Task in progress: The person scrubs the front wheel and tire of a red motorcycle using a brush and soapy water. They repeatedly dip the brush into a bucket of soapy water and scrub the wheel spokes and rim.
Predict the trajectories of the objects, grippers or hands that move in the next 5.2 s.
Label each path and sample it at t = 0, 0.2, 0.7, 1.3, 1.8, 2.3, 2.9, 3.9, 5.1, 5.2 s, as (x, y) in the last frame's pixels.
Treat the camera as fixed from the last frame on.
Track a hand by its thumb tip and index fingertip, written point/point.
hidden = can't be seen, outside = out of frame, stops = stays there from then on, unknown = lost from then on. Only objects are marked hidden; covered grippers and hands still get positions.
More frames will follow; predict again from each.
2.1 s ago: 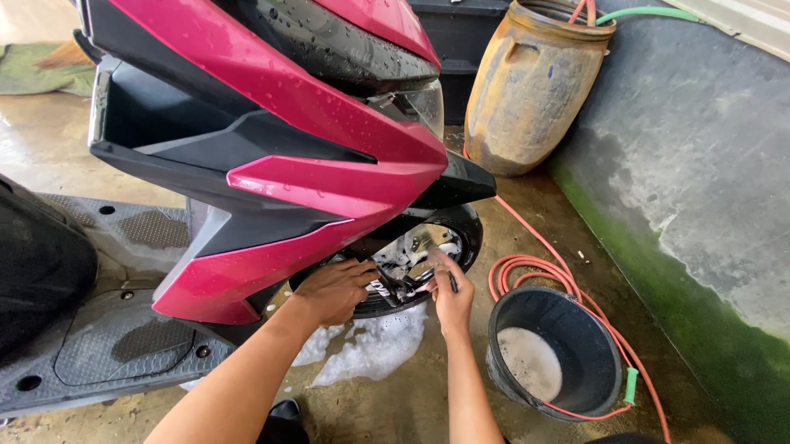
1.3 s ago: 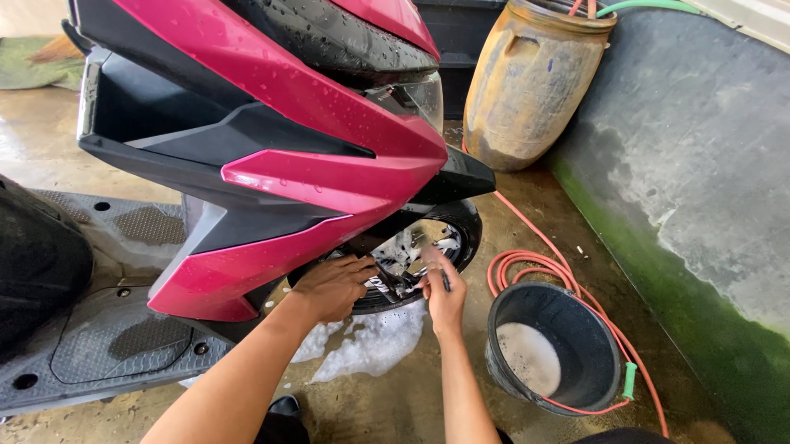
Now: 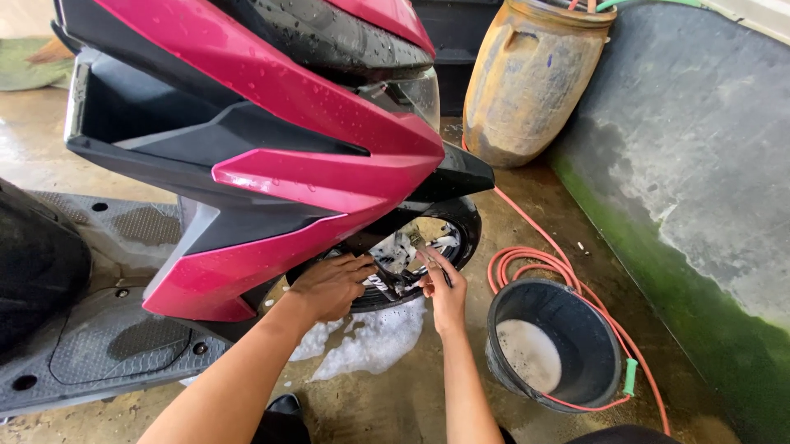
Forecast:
small paintbrush with black handle: (434, 264) (428, 256) (422, 265) (426, 269) (421, 271) (420, 272) (420, 273) (422, 269) (411, 272) (414, 271)
right hand: (430, 266)/(429, 247) (435, 264)/(433, 246) (434, 271)/(430, 258) (429, 280)/(424, 267) (424, 280)/(417, 267) (420, 284)/(414, 271) (423, 280)/(418, 269) (424, 280)/(417, 266) (408, 285)/(398, 273) (413, 282)/(402, 269)

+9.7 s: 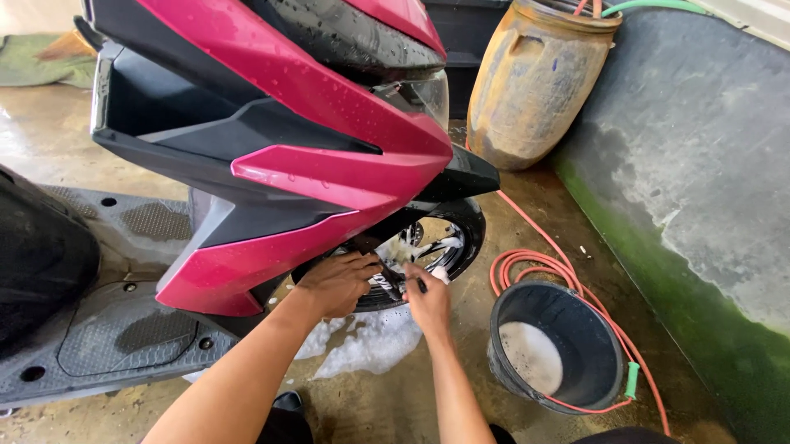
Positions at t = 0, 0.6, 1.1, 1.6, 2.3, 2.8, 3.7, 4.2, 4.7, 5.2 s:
small paintbrush with black handle: (412, 270) (419, 269) (418, 267) (423, 263) (423, 265) (428, 269) (425, 268) (424, 270) (428, 267) (435, 270)
right hand: (409, 282)/(401, 268) (416, 278)/(411, 262) (415, 282)/(410, 260) (417, 278)/(414, 257) (419, 278)/(412, 256) (426, 277)/(420, 260) (436, 274)/(434, 262) (432, 281)/(428, 267) (433, 277)/(431, 264) (435, 274)/(432, 264)

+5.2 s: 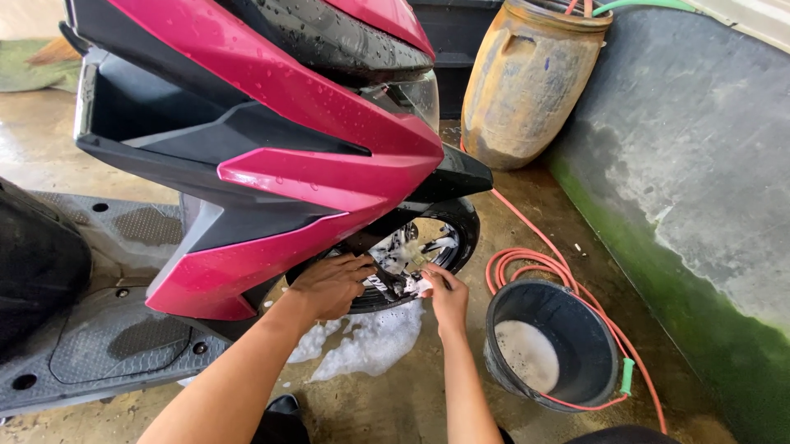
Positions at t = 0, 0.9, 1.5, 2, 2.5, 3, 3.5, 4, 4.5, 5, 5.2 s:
small paintbrush with black handle: (431, 270) (422, 264) (421, 259) (414, 261) (420, 269) (419, 270) (411, 273) stops
right hand: (432, 274)/(428, 264) (437, 272)/(433, 257) (432, 264)/(432, 250) (427, 268)/(424, 251) (419, 275)/(414, 263) (419, 279)/(410, 272) (410, 287)/(400, 278) (406, 287)/(396, 277) (407, 285)/(396, 276) (413, 283)/(406, 266) (408, 286)/(399, 276)

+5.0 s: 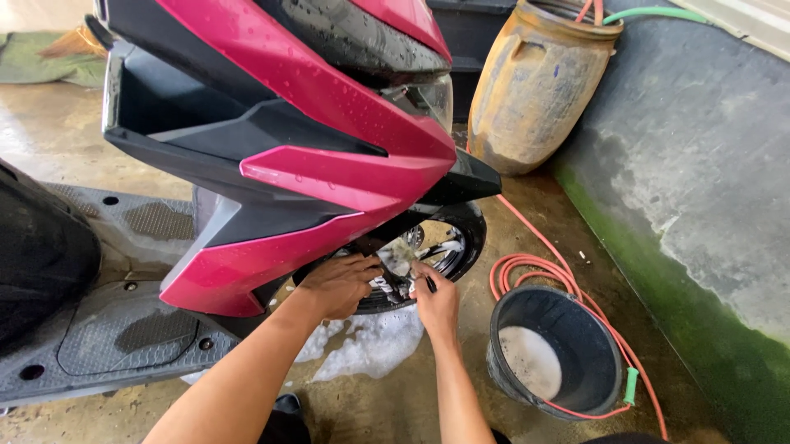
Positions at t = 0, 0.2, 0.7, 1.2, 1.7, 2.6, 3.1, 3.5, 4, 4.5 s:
right hand: (418, 283)/(412, 266) (412, 286)/(404, 275) (416, 282)/(410, 268) (419, 282)/(412, 267) (420, 282)/(415, 269) (422, 282)/(415, 266) (424, 274)/(420, 251) (420, 275)/(417, 258) (420, 280)/(414, 260) (422, 277)/(419, 256)

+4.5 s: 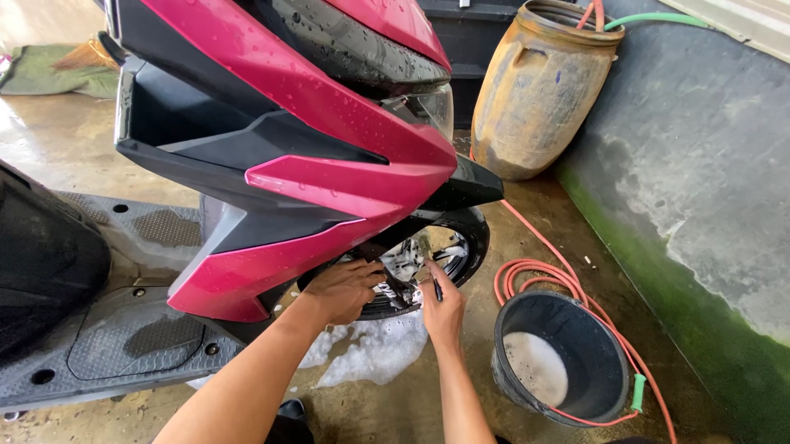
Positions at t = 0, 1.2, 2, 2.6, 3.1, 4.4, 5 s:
small paintbrush with black handle: (431, 268) (425, 275) (411, 283) (413, 280) (413, 276) (424, 271) (412, 282)
right hand: (425, 284)/(422, 263) (420, 287)/(415, 267) (413, 297)/(405, 285) (412, 295)/(405, 274) (415, 286)/(406, 268) (421, 284)/(418, 264) (412, 294)/(407, 278)

